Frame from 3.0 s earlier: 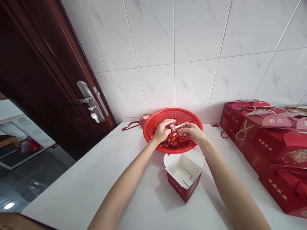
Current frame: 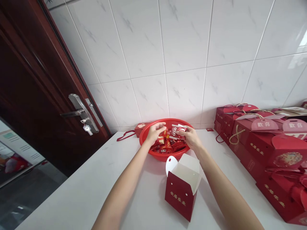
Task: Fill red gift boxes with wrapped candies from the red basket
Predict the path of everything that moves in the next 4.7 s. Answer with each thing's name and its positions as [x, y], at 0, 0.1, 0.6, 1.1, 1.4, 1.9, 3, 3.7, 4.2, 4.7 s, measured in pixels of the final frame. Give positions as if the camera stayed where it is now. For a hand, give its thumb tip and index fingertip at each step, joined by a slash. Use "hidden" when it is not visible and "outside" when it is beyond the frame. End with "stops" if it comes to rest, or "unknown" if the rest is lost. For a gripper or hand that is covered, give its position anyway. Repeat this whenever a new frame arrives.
red gift box with white interior: [182, 188] [182, 188] [182, 188] [182, 188] [182, 188] [182, 188] [182, 188] [178, 193] [175, 188] [175, 186]
bunch of red and white wrapped candies: [178, 131] [178, 132] [177, 132] [178, 129] [176, 128] [178, 128] [185, 145] [179, 155] [176, 187] [176, 187]
left hand: [167, 128]/[165, 124] [167, 126]/[165, 123] [170, 128]/[169, 127] [169, 129]/[168, 127] [169, 132]/[168, 128] [171, 132]/[169, 130] [166, 174]/[165, 173] [167, 194]/[174, 174] [165, 188]/[172, 167] [163, 188]/[168, 168]
right hand: [175, 132]/[178, 128] [175, 132]/[177, 128] [173, 136]/[176, 129] [174, 133]/[177, 123] [172, 133]/[175, 122] [174, 133]/[177, 121] [180, 155]/[178, 142] [171, 155]/[169, 155] [175, 160]/[171, 164] [187, 188]/[186, 176]

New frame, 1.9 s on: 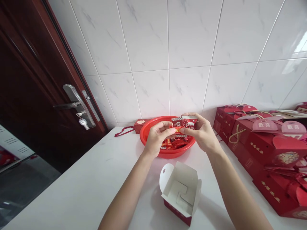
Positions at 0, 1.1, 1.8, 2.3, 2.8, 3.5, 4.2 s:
red gift box with white interior: [180, 194] [180, 194] [182, 189] [179, 184] [178, 183] [177, 182] [178, 187]
bunch of red and white wrapped candies: [184, 125] [192, 142] [186, 151] [180, 183] stops
left hand: [176, 128]/[173, 126] [170, 170]/[169, 169] [171, 190]/[177, 170] [169, 184]/[174, 164] [166, 184]/[170, 164] [174, 173]/[160, 176] [168, 177]/[167, 168]
right hand: [180, 129]/[182, 118] [188, 151]/[185, 138] [178, 151]/[176, 151] [179, 157]/[175, 161] [191, 184]/[189, 172] [185, 173]/[190, 170] [190, 194]/[193, 186]

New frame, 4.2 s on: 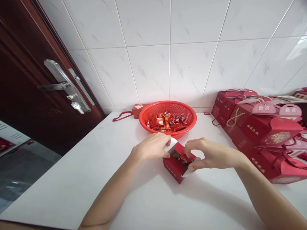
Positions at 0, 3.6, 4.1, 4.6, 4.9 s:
right hand: [189, 168]/[192, 162] [211, 176]/[207, 181] [209, 179]/[205, 185] [202, 173]/[198, 173] [196, 156]/[191, 144]

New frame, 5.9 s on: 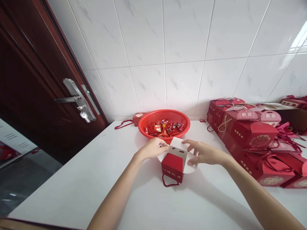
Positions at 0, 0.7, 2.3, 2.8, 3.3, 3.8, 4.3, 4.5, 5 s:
red gift box with cord handle: [175, 163] [167, 168] [170, 159] stops
bunch of red and orange wrapped candies: hidden hidden hidden hidden hidden hidden [174, 117] [173, 118] [182, 116]
left hand: [162, 150]/[169, 149] [152, 178]/[161, 156] [169, 142]/[172, 137] [168, 124]/[169, 123] [166, 124]/[170, 121] [166, 126]/[172, 121] [174, 118]/[172, 114] [174, 118]/[172, 115] [174, 138]/[178, 138]
right hand: [189, 160]/[181, 145] [181, 172]/[179, 156] [175, 118]/[175, 118] [174, 119]/[174, 120] [173, 121]/[173, 121] [174, 120]/[174, 118] [172, 122]/[173, 116] [172, 121]/[173, 118] [179, 115]/[181, 117]

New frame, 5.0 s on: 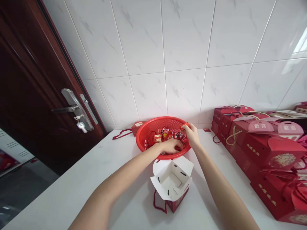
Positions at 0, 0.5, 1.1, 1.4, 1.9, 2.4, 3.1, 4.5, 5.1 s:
bunch of red and orange wrapped candies: [185, 127] [184, 126] [182, 125] [182, 126] [181, 127] [175, 129] [179, 125] [177, 124] [173, 127]
left hand: [177, 151]/[182, 151] [171, 147]/[176, 144] [170, 151]/[173, 148] [168, 145]/[171, 142] [172, 138]/[171, 133] [173, 127]/[171, 128] [173, 134]/[175, 134] [168, 132]/[165, 134] [165, 132]/[166, 131]
right hand: [182, 125]/[184, 127] [181, 126]/[183, 128] [179, 127]/[180, 127] [179, 128]/[180, 128] [178, 127]/[180, 130] [174, 130]/[180, 133] [178, 125]/[182, 129] [179, 125]/[180, 126] [175, 128]/[179, 130]

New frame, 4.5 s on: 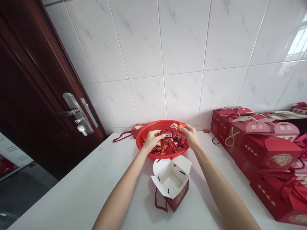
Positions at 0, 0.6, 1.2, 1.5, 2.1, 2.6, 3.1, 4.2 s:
bunch of red and orange wrapped candies: [177, 127] [172, 130] [173, 129] [174, 130] [179, 125] [172, 150] [172, 168] [169, 188]
left hand: [168, 134]/[165, 136] [165, 134]/[166, 134] [172, 141]/[168, 144] [169, 153]/[168, 147] [170, 150]/[168, 145] [158, 176]/[160, 166] [154, 186]/[162, 167] [155, 196]/[163, 166]
right hand: [179, 127]/[179, 128] [175, 130]/[178, 132] [175, 129]/[179, 132] [176, 129]/[179, 131] [182, 124]/[184, 125] [173, 152]/[176, 152] [176, 168]/[174, 169] [184, 158]/[182, 149]

